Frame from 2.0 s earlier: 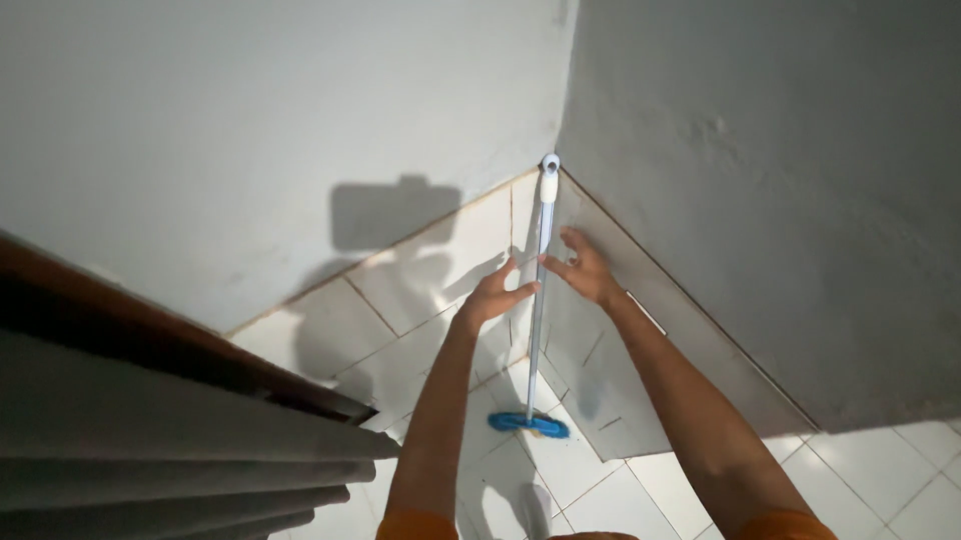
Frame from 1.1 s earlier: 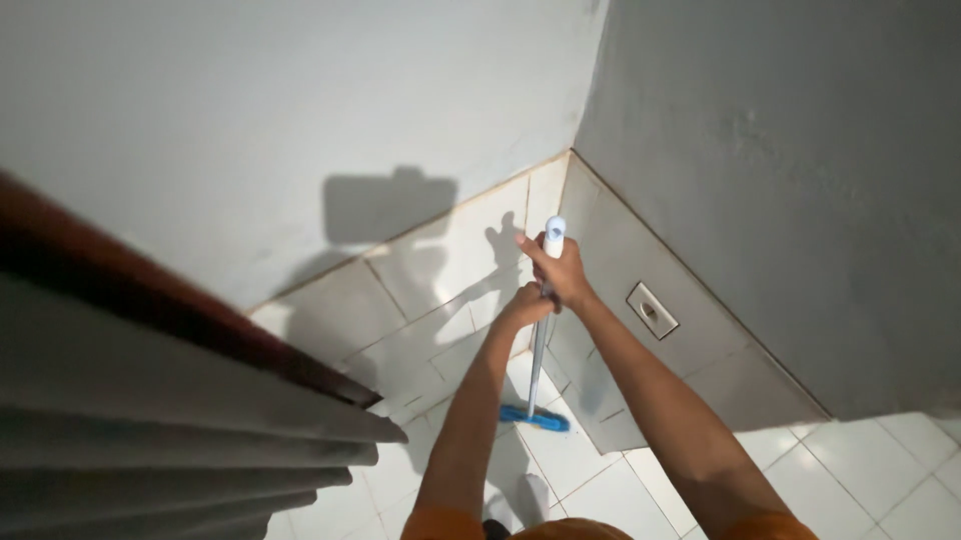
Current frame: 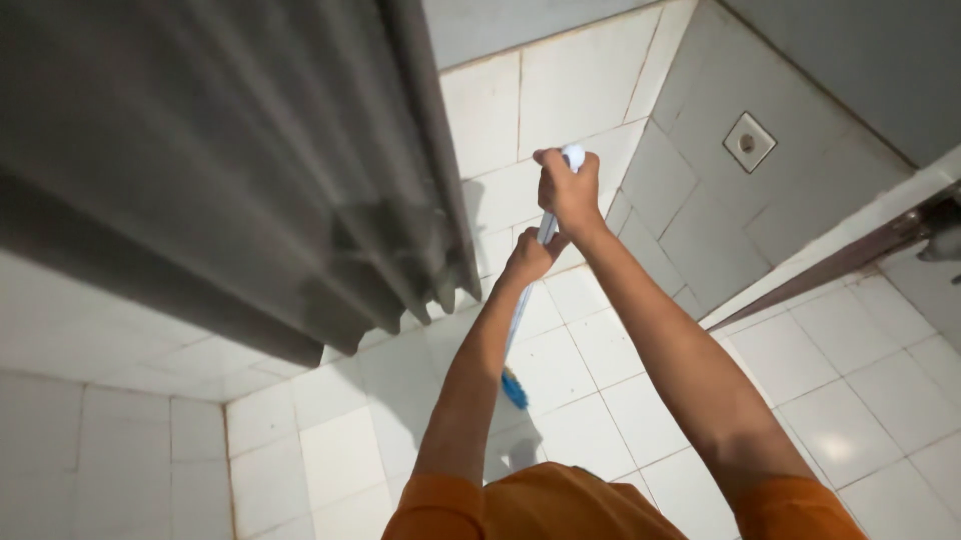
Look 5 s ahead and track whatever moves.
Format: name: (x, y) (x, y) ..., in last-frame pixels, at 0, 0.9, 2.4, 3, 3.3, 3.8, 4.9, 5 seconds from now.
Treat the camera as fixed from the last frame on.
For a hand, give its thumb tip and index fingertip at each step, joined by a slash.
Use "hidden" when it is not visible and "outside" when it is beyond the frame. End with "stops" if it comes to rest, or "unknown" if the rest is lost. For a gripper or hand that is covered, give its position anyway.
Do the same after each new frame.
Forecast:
broom with pale handle and blue head: (527, 293) (469, 385) (275, 404) (208, 363) (176, 360) (193, 352) (292, 263) (271, 274)
left hand: (572, 235)/(553, 251) (505, 351)/(491, 364) (288, 390)/(284, 398) (213, 343)/(215, 356) (182, 343)/(183, 351) (199, 341)/(197, 348) (307, 250)/(310, 257) (278, 253)/(282, 251)
right hand: (540, 152)/(547, 175) (461, 312)/(473, 345) (212, 314)/(223, 352) (148, 274)/(153, 302) (101, 279)/(109, 300) (139, 273)/(143, 297) (237, 152)/(243, 176) (227, 163)/(228, 180)

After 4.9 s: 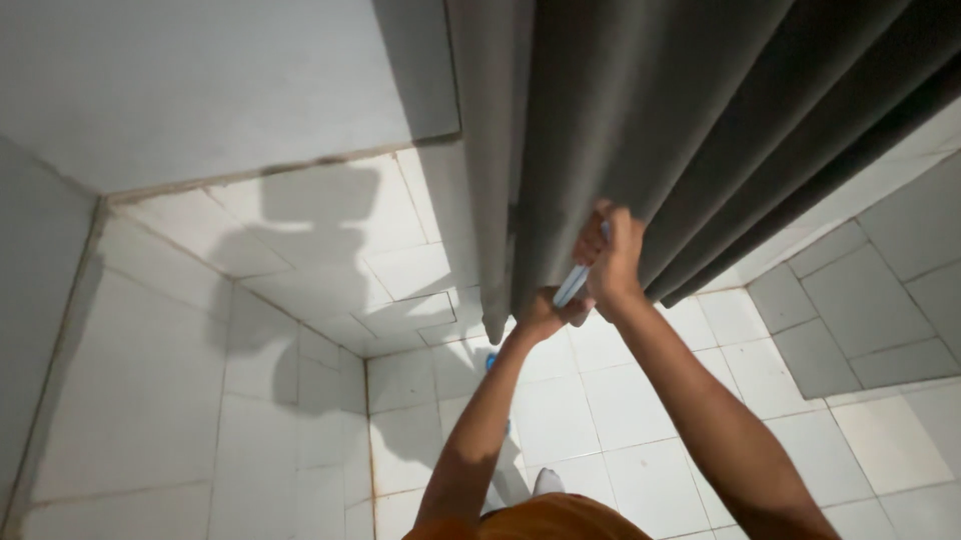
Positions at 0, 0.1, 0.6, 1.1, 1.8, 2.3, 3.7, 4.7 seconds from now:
broom with pale handle and blue head: (553, 309) (526, 320) (434, 400) (537, 362) (450, 389) (450, 419) (368, 479) (499, 460)
left hand: (589, 305)/(577, 307) (561, 308)/(551, 297) (459, 390)/(448, 390) (566, 350)/(559, 333) (483, 377)/(478, 372) (484, 409)/(476, 406) (408, 442)/(400, 443) (531, 405)/(519, 392)
right hand: (609, 206)/(603, 237) (580, 213)/(573, 237) (463, 328)/(457, 353) (545, 276)/(546, 311) (462, 298)/(471, 337) (484, 353)/(484, 391) (343, 418)/(366, 450) (448, 412)/(476, 439)

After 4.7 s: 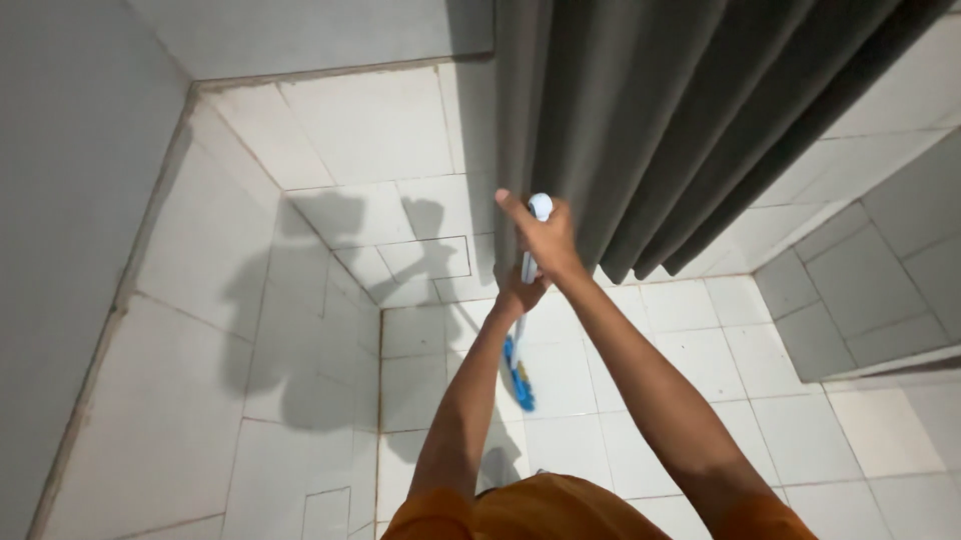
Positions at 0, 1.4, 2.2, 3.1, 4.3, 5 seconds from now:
broom with pale handle and blue head: (527, 291) (554, 276) (473, 293) (548, 286) (525, 328) (456, 331)
left hand: (552, 273)/(541, 270) (579, 266)/(575, 242) (495, 288)/(485, 294) (568, 276)/(570, 261) (556, 318)/(549, 312) (483, 326)/(472, 328)
right hand: (502, 197)/(520, 228) (528, 183)/(529, 201) (489, 212)/(490, 234) (524, 198)/(534, 230) (516, 258)/(516, 284) (488, 252)/(495, 280)

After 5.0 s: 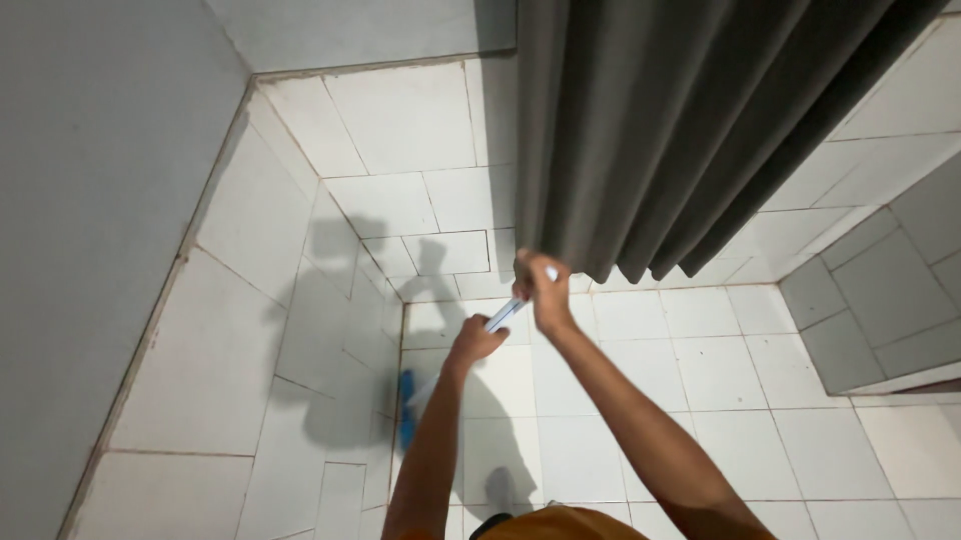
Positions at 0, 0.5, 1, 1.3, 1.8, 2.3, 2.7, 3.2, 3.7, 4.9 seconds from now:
broom with pale handle and blue head: (483, 333) (529, 345) (579, 338) (541, 324) (470, 348) (535, 343) (552, 337) (473, 343) (519, 350) (445, 394)
left hand: (509, 331)/(498, 333) (551, 348)/(538, 345) (607, 327)/(602, 314) (567, 321)/(554, 321) (492, 345)/(478, 340) (564, 341)/(547, 334) (580, 329)/(570, 315) (497, 340)/(486, 339) (544, 347)/(531, 345) (477, 383)/(464, 379)
right hand: (524, 253)/(529, 282) (542, 268)/(544, 298) (567, 260)/(577, 292) (541, 238)/(544, 278) (488, 276)/(491, 305) (520, 270)/(530, 299) (523, 262)/(530, 288) (503, 270)/(502, 296) (533, 279)/(530, 299) (464, 328)/(462, 355)

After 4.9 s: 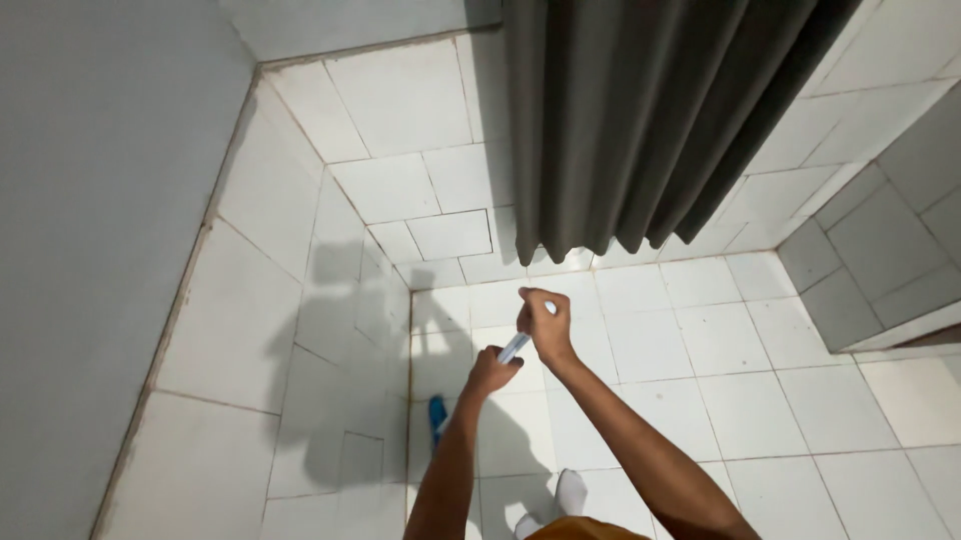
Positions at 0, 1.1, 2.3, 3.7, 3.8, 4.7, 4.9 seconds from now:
broom with pale handle and blue head: (499, 364) (541, 393) (596, 404) (640, 429) (623, 433) (539, 462) (566, 457)
left hand: (522, 359)/(508, 357) (566, 376)/(550, 383) (618, 385)/(602, 386) (658, 406)/(636, 402) (642, 404)/(621, 409) (561, 437)/(547, 441) (593, 432)/(581, 424)
right hand: (523, 289)/(522, 315) (563, 320)/(557, 347) (611, 341)/(613, 378) (684, 374)/(677, 410) (673, 373)/(669, 412) (558, 402)/(546, 426) (565, 414)/(571, 447)

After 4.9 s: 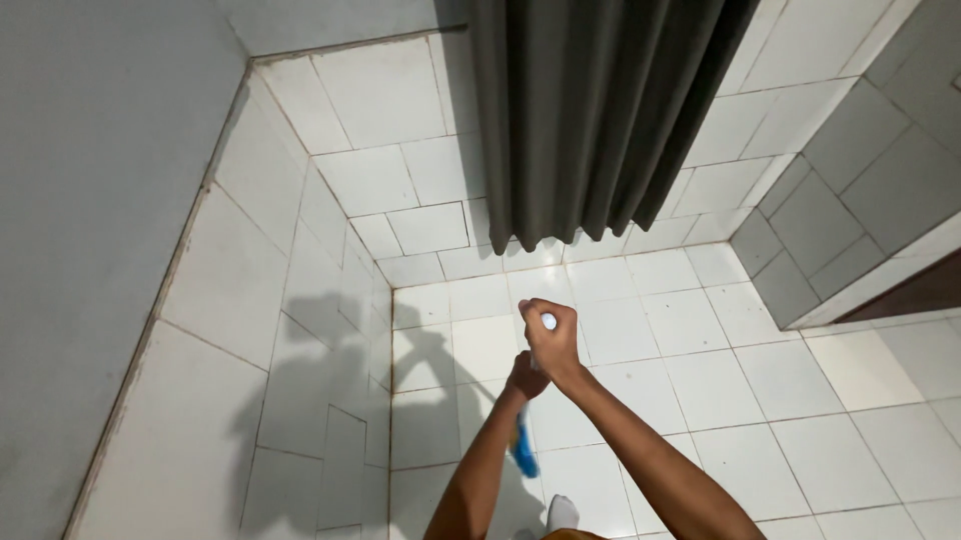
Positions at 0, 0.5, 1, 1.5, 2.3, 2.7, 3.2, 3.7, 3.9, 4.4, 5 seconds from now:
broom with pale handle and blue head: (533, 370) (529, 346) (461, 382) (507, 385) (481, 385) (483, 408) (558, 386) (527, 376) (493, 394) (511, 414) (582, 402)
left hand: (559, 366)/(549, 362) (557, 342)/(545, 344) (484, 380)/(475, 390) (534, 377)/(524, 379) (508, 379)/(495, 386) (506, 403)/(491, 402) (585, 376)/(567, 368) (553, 366)/(539, 379) (517, 386)/(505, 394) (532, 407)/(520, 413) (601, 389)/(593, 385)
right hand: (524, 303)/(531, 332) (530, 275)/(534, 308) (488, 309)/(488, 337) (501, 316)/(504, 346) (494, 311)/(502, 344) (506, 331)/(505, 361) (550, 317)/(552, 344) (536, 310)/(540, 343) (524, 319)/(523, 347) (527, 338)/(517, 352) (581, 340)/(590, 371)

